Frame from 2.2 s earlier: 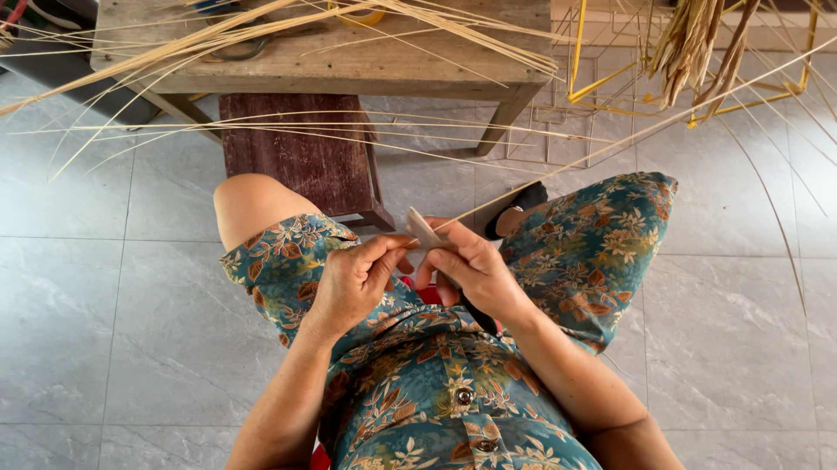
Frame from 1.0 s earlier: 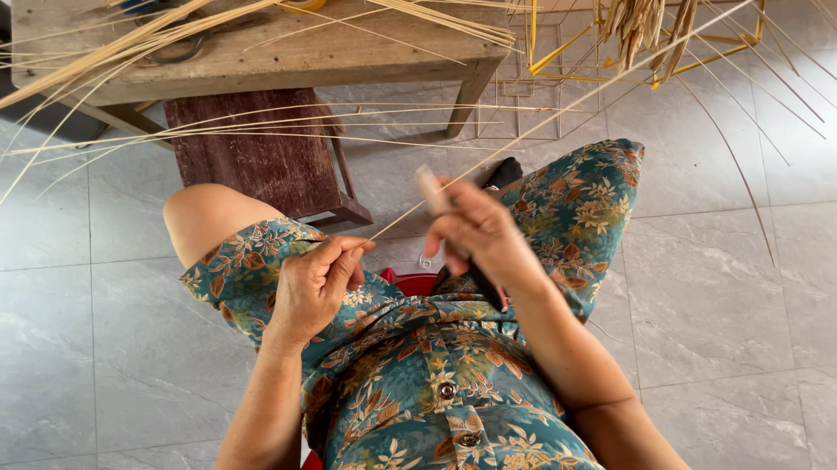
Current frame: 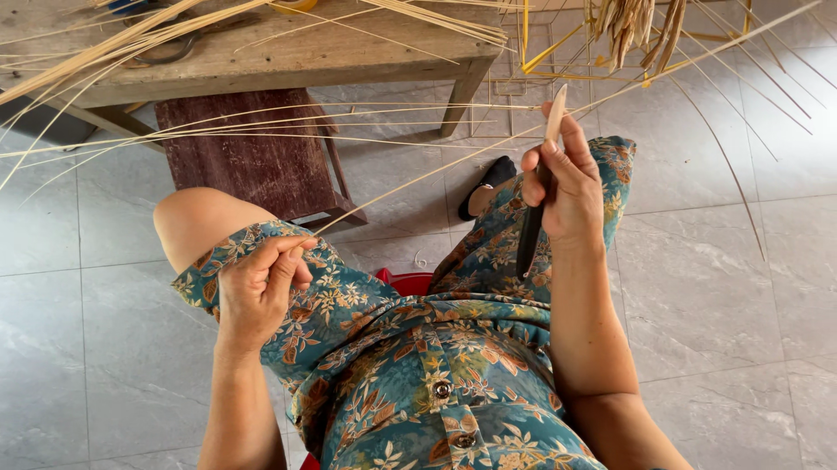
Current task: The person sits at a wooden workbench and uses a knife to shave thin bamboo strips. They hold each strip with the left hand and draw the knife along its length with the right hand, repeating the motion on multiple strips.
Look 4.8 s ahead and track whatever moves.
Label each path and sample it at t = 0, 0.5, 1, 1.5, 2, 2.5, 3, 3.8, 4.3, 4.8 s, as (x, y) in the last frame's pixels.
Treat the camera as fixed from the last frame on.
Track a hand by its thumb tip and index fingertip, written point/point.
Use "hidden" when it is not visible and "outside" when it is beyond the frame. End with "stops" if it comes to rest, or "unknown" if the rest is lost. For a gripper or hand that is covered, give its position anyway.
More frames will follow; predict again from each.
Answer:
black-handled knife: (540, 180) (488, 204) (452, 220) (455, 221) (468, 211) (448, 230) (483, 231) (498, 195) (492, 199) (614, 139)
thin bamboo strip: (543, 128) (530, 123) (499, 125) (470, 144) (485, 138) (478, 142) (453, 140) (453, 147) (485, 149) (298, 135)
left hand: (300, 247)/(312, 239) (295, 250)/(309, 246) (306, 264)/(321, 275) (298, 268)/(315, 277) (327, 261)/(340, 250) (339, 242)/(335, 211) (365, 216)/(369, 202) (359, 222)/(359, 204) (329, 234)/(336, 215) (46, 213)/(51, 209)
right hand: (541, 144)/(539, 110) (479, 169)/(472, 141) (440, 192)/(426, 167) (450, 189)/(438, 158) (457, 185)/(445, 153) (434, 211)/(419, 179) (462, 218)/(457, 166) (487, 162)/(488, 110) (490, 168)/(475, 139) (614, 105)/(614, 95)

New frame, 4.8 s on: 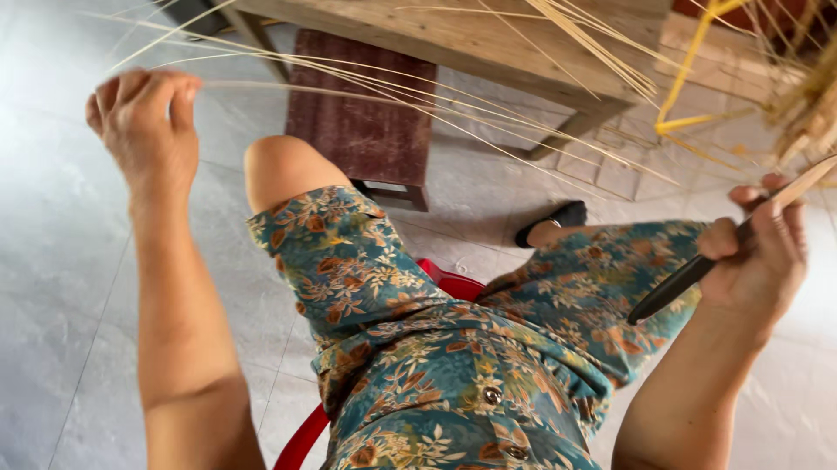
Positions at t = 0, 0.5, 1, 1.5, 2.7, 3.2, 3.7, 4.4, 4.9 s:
black-handled knife: (739, 235) (526, 188) (481, 178) (526, 198) (546, 35) (548, 41) (548, 32) (716, 21) (610, 196)
thin bamboo strip: (425, 111) (409, 105) (437, 127) (429, 127) (423, 143) (428, 147) (427, 126) hidden hidden
thin bamboo strip: hidden hidden hidden hidden hidden hidden hidden outside (390, 25)
left hand: (190, 96)/(197, 94) (422, 120)/(420, 89) (456, 173)/(461, 146) (477, 180)/(479, 158) (486, 187)/(484, 176) (488, 217)/(499, 200) (515, 179)/(513, 155) (509, 162)/(507, 148) (537, 181)/(563, 156)
right hand: (755, 203)/(759, 193) (533, 138)/(530, 127) (481, 126)/(473, 117) (515, 156)/(501, 155) outside outside outside outside (589, 181)/(591, 171)

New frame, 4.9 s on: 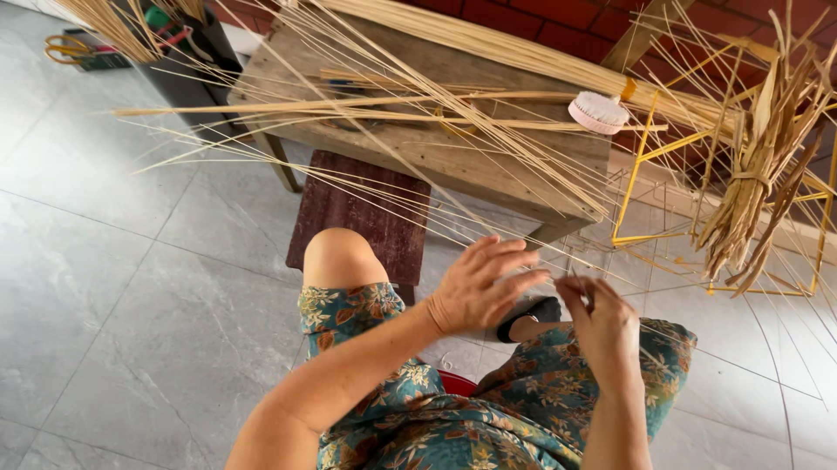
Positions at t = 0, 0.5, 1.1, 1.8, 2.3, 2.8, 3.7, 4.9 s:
black-handled knife: (583, 300) (657, 391) (553, 415) (530, 396) (659, 431) (584, 422) (653, 418) (553, 403)
thin bamboo strip: (399, 159) (536, 299) (492, 324) (494, 333) (499, 337) (504, 341) (520, 345) (489, 290)
left hand: (523, 287)/(543, 267) (504, 306)/(510, 298) (435, 351)/(448, 341) (413, 348)/(423, 348) unknown
right hand: (565, 287)/(566, 279) (649, 346)/(635, 335) (552, 396)/(556, 356) (524, 371)/(526, 335) (684, 404)/(690, 373) (581, 399)/(581, 346) (661, 396)/(723, 362) (543, 367)/(548, 322)

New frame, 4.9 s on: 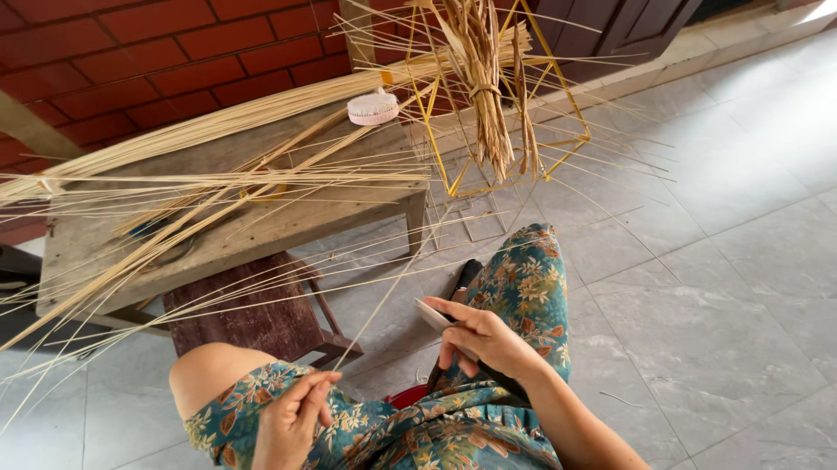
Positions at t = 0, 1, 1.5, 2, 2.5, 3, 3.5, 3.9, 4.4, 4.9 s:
black-handled knife: (473, 352) (470, 339) (536, 287) (470, 336) (485, 321) (446, 355) (459, 362) (509, 322) (446, 368) (492, 331)
thin bamboo strip: (382, 300) (398, 330) (411, 316) (406, 329) (406, 333) (395, 334) (410, 342) (388, 373) (395, 363) (386, 362)
left hand: (324, 388)/(336, 377) (352, 384)/(366, 377) (334, 395)/(348, 388) (358, 387)/(369, 379) (345, 400)/(360, 395) (341, 402)/(350, 391) (361, 400)/(370, 389) (366, 399)/(377, 392) (384, 385)/(392, 375) (375, 382)/(385, 373)
right hand: (446, 331)/(431, 292) (451, 317)/(434, 281) (533, 244)/(523, 224) (446, 306)/(430, 292) (468, 288)/(456, 273) (424, 334)/(410, 317) (439, 346)/(421, 317) (493, 284)/(483, 268) (425, 357)/(407, 343) (472, 307)/(458, 275)

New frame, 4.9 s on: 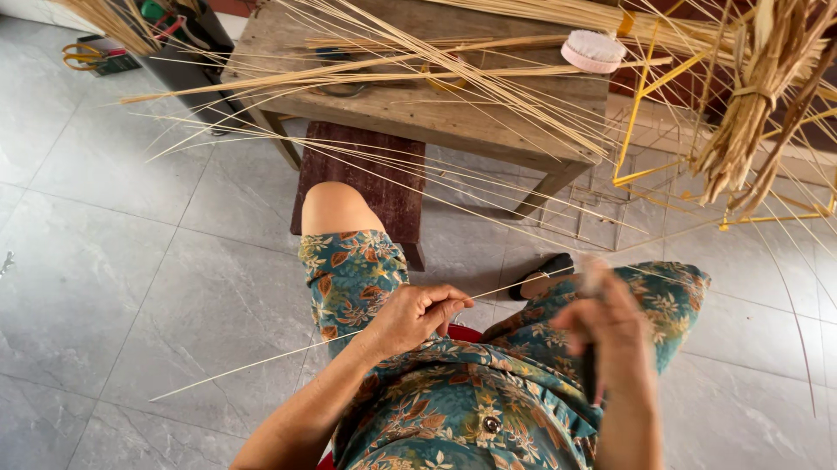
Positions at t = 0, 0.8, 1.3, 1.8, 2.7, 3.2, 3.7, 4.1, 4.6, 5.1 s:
black-handled knife: (591, 333) (609, 324) (564, 328) (610, 310) (552, 321) (528, 329) (544, 322) (594, 324) (531, 324) (619, 311)
thin bamboo strip: (477, 296) (506, 294) (500, 291) (499, 286) (505, 286) (494, 289) (499, 283) (503, 279) (498, 285) (502, 271)
left hand: (461, 307)/(471, 304) (439, 310)/(450, 314) (452, 312)/(460, 310) (436, 304)/(449, 303) (446, 308)/(457, 310) (453, 307)/(464, 306) (450, 304)/(461, 305) (444, 302)/(454, 304) (452, 305)/(462, 305) (429, 297)/(442, 297)
right hand: (588, 301)/(589, 264) (612, 288)/(611, 263) (550, 298)/(542, 277) (611, 287)/(606, 266) (544, 293)/(535, 275) (518, 308)/(511, 283) (535, 292)/(530, 268) (586, 289)/(592, 257) (515, 303)/(508, 279) (627, 278)/(626, 250)

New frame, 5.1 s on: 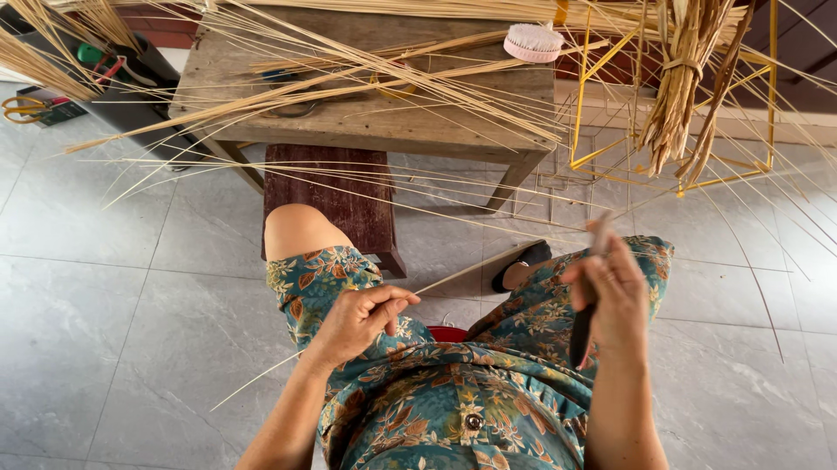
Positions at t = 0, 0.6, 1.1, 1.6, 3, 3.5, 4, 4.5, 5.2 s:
black-handled knife: (588, 290) (503, 316) (586, 287) (534, 310) (564, 284) (532, 295) (560, 281) (537, 290) (540, 298)
thin bamboo strip: (471, 268) (472, 284) (478, 272) (482, 272) (500, 267) (505, 262) (503, 263) (506, 260) (506, 247)
left hand: (403, 304)/(416, 302) (435, 310)/(446, 307) (416, 305)/(428, 305) (422, 307)/(433, 304) (421, 313)/(436, 312) (426, 308)/(440, 306) (424, 310)/(437, 312) (428, 309)/(442, 308) (432, 303)/(448, 306)
right hand: (591, 256)/(586, 229) (488, 291)/(479, 270) (585, 253)/(578, 227) (522, 278)/(511, 265) (561, 250)/(550, 236) (519, 267)/(505, 253) (555, 247)/(545, 235) (523, 262)/(513, 252) (519, 262)/(512, 238)

